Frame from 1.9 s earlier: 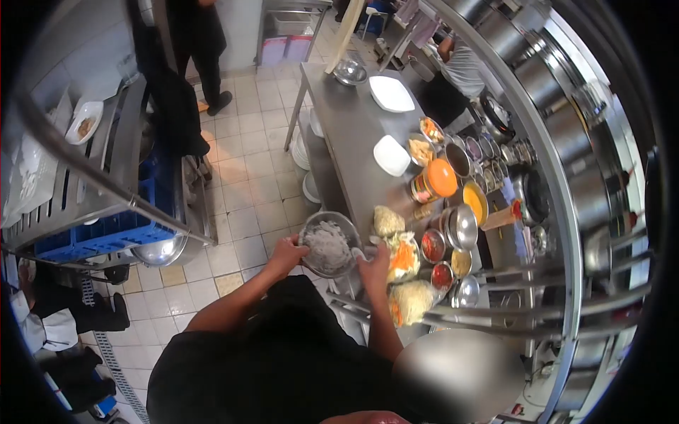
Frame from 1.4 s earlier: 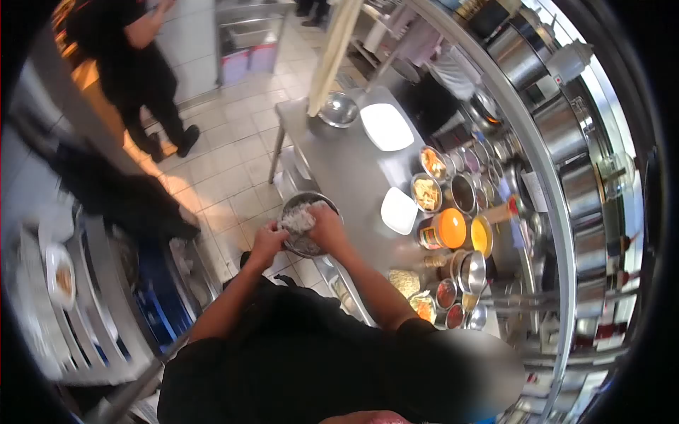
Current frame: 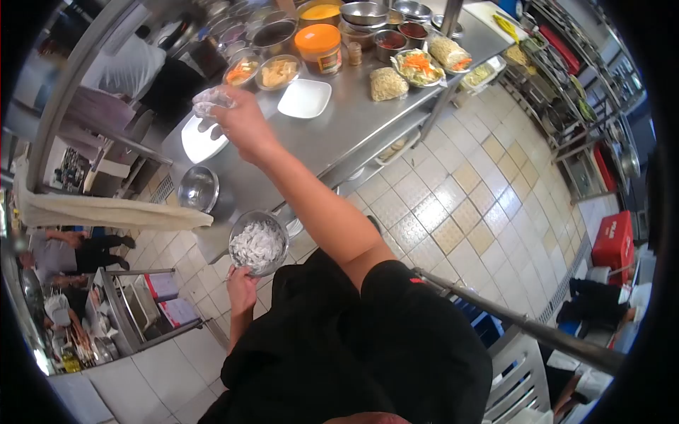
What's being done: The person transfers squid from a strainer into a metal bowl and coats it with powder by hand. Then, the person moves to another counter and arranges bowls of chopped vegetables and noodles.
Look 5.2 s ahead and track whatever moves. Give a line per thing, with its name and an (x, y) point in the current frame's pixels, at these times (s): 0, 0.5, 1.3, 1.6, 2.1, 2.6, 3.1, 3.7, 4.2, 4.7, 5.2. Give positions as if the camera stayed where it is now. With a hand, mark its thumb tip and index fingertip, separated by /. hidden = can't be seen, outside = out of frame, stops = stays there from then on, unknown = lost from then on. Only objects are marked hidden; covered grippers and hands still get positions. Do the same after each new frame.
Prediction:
metal bowl of flour-coated squid: (259, 243) (255, 238) (285, 218) (328, 182) (405, 118) (491, 70) (492, 38) (493, 31) (493, 31) (493, 31) hidden
small steel mixing bowl: (412, 12) (412, 12) (412, 12) (412, 12) (412, 12) (412, 12) (412, 12) hidden hidden (518, 15) (616, 145)
left hand: (247, 269)/(244, 258) (247, 266)/(244, 254) (271, 248)/(267, 239) (311, 212)/(306, 203) (386, 139)/(380, 130) (478, 70)/(477, 67) (489, 38)/(485, 38) (455, 7)/(450, 5) (473, 5)/(467, 3) (534, 23)/(530, 22) (618, 138)/(618, 135)
right hand: (207, 112)/(202, 102) (135, 50)/(140, 30) outside outside outside (533, 59)/(528, 56) (548, 233)/(540, 233) (591, 164)/(591, 167) (593, 171)/(590, 171) (601, 166)/(599, 165) (621, 159)/(619, 156)

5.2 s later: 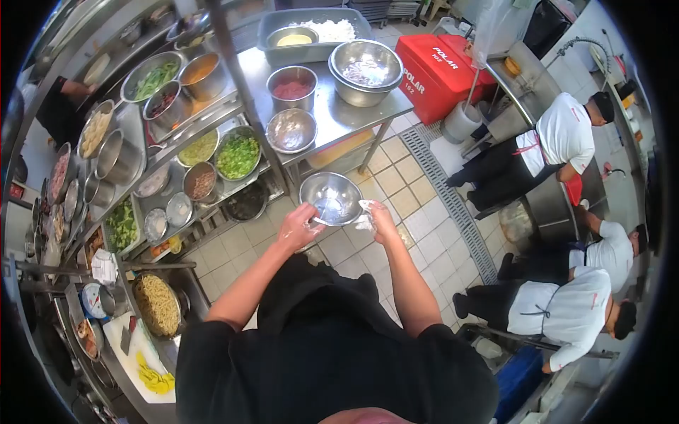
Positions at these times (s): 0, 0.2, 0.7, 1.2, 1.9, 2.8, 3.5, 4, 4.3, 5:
small steel mixing bowl: (330, 198) (351, 156) (344, 117) stops
large metal strainer: (366, 66) (366, 66) (365, 65) (367, 63) (332, 41) (324, 46) (328, 55) (336, 55) (345, 58) (336, 64)
bunch of raw squid strips: hidden hidden hidden hidden hidden hidden (374, 52) outside (357, 10) (340, 69)
left hand: (321, 226)/(314, 217) (334, 175)/(332, 162) (343, 75)/(333, 74) (341, 66)/(336, 68) (333, 67)/(322, 66) (315, 73)/(306, 72) (318, 79)/(304, 79) (328, 77)/(314, 72) (337, 81)/(329, 76) (329, 91)/(328, 90)
right hand: (366, 203)/(358, 203) (376, 169)/(373, 170) (360, 127)/(356, 128) (403, 94)/(397, 92) (368, 80)/(369, 68) (351, 84)/(345, 77) (377, 27)/(372, 25) outside outside (374, 96)/(373, 91)

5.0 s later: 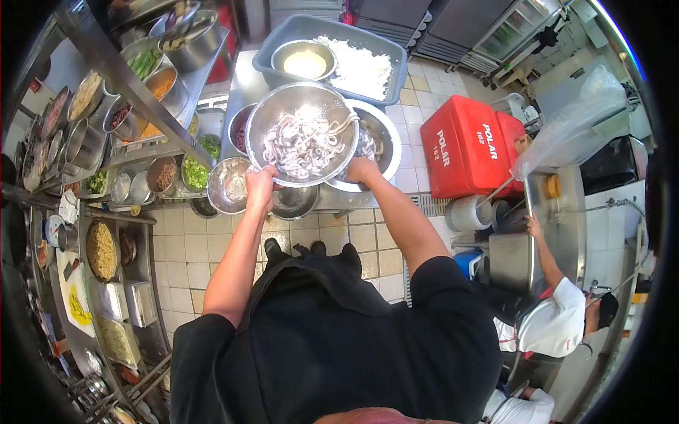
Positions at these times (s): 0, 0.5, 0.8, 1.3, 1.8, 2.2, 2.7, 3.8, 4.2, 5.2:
bunch of raw squid strips: hidden (378, 144) (397, 88) (373, 46) (309, 139) hidden hidden hidden hidden hidden
right hand: (348, 181)/(355, 170) (387, 126)/(385, 113) (402, 73)/(397, 62) (378, 23)/(367, 8) (358, 102)/(354, 99) (349, 134)/(348, 134) (382, 102)/(383, 96) (358, 181)/(365, 170) (355, 182)/(352, 171) (320, 112)/(330, 97)

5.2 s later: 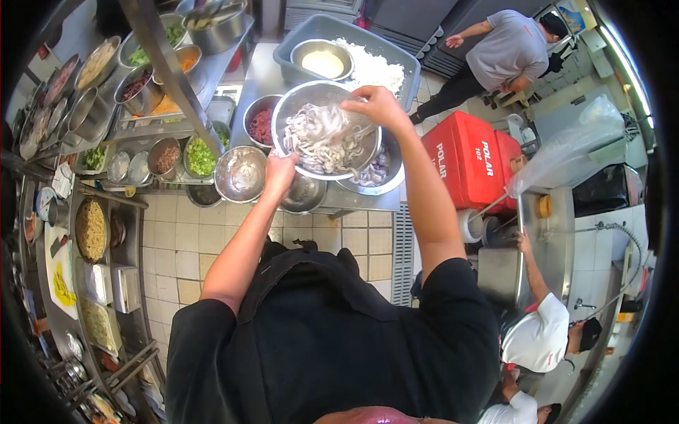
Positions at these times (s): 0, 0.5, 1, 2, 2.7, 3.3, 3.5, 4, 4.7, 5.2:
small steel mixing bowl: (302, 193) (302, 193) (302, 193) (302, 189) (316, 156) (349, 149) (344, 149) (294, 151) (292, 168) (295, 168)
large metal strainer: (326, 130) (331, 131) (361, 140) (366, 144) stops
portion of raw squid strips: hidden hidden hidden (363, 150) (440, 77) (353, 132) (339, 154) (290, 155) (290, 173) (294, 171)
left hand: (296, 158)/(297, 149) (302, 156)/(300, 143) (336, 154)/(332, 144) (285, 207)/(285, 206) (293, 178)/(294, 179) (326, 165)/(326, 163) (321, 165)/(322, 161) (270, 171)/(270, 167) (270, 189)/(270, 184) (273, 186)/(272, 183)
right hand: (346, 110)/(354, 97) (356, 170)/(375, 141) (388, 173)/(386, 174) (367, 145)/(365, 136) (456, 57)/(453, 49) (365, 122)/(363, 113) (360, 140)/(358, 128) (371, 164)/(371, 162) (374, 123)/(370, 115) (400, 80)/(396, 73)

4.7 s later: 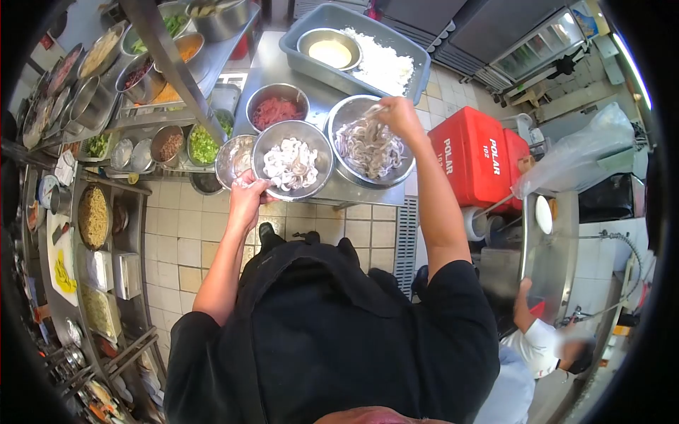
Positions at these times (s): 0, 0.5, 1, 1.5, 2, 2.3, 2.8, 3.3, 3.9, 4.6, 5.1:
small steel mixing bowl: (292, 160) (298, 159) (297, 162) (276, 172) (206, 192) (129, 215) (55, 220) (28, 193) (29, 193) (68, 228) (96, 272)
portion of raw squid strips: (291, 164) (296, 163) (297, 165) (275, 177) (212, 197) (135, 218) (60, 220) (32, 193) (32, 193) (71, 227) hidden
left hand: (269, 181)/(269, 175) (272, 177)/(272, 174) (274, 181)/(271, 182) (255, 194)/(256, 189) (187, 215)/(188, 208) (124, 239)/(124, 233) (55, 239)/(56, 237) (28, 203)/(30, 202) (27, 206)/(31, 208) (67, 248)/(67, 247) (97, 280)/(98, 280)
right hand: (379, 116)/(376, 107) (407, 71)/(403, 64) (363, 71)/(351, 59) (265, 153)/(258, 147) (313, 60)/(319, 52) (390, 94)/(399, 94) (199, 131)/(207, 132) (142, 113)/(148, 114) (143, 107)/(148, 109) (166, 102)/(170, 105) (277, 100)/(287, 103)

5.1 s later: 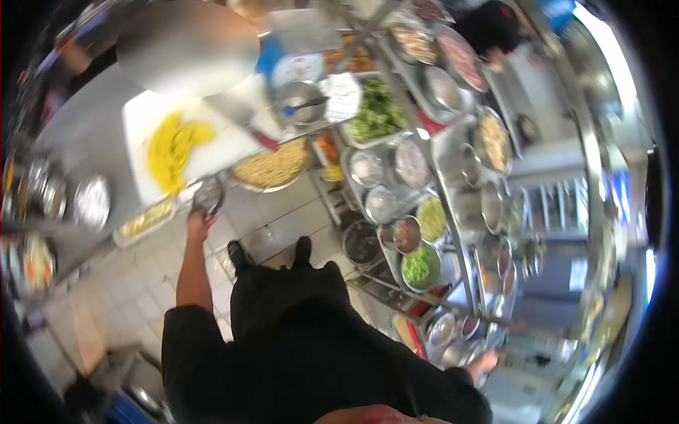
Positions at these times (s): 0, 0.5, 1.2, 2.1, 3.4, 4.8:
metal bowl of flour-coated squid: (92, 202) (92, 202) (92, 202) (97, 208) (205, 315) (208, 309)
small steel mixing bowl: (208, 196) (201, 201) (33, 185) hidden hidden hidden
portion of raw squid strips: hidden hidden hidden (188, 190) (196, 180) (198, 173)
left hand: (202, 209)/(204, 211) (190, 210)/(196, 211) (39, 202)/(40, 198) (103, 228)/(104, 231) (221, 328)/(218, 326) (222, 321)/(220, 320)
right hand: (492, 352)/(491, 354) (467, 333)/(469, 334) (336, 192)/(337, 191) (210, 189)/(208, 184) (194, 183)/(191, 175) (197, 180)/(192, 166)

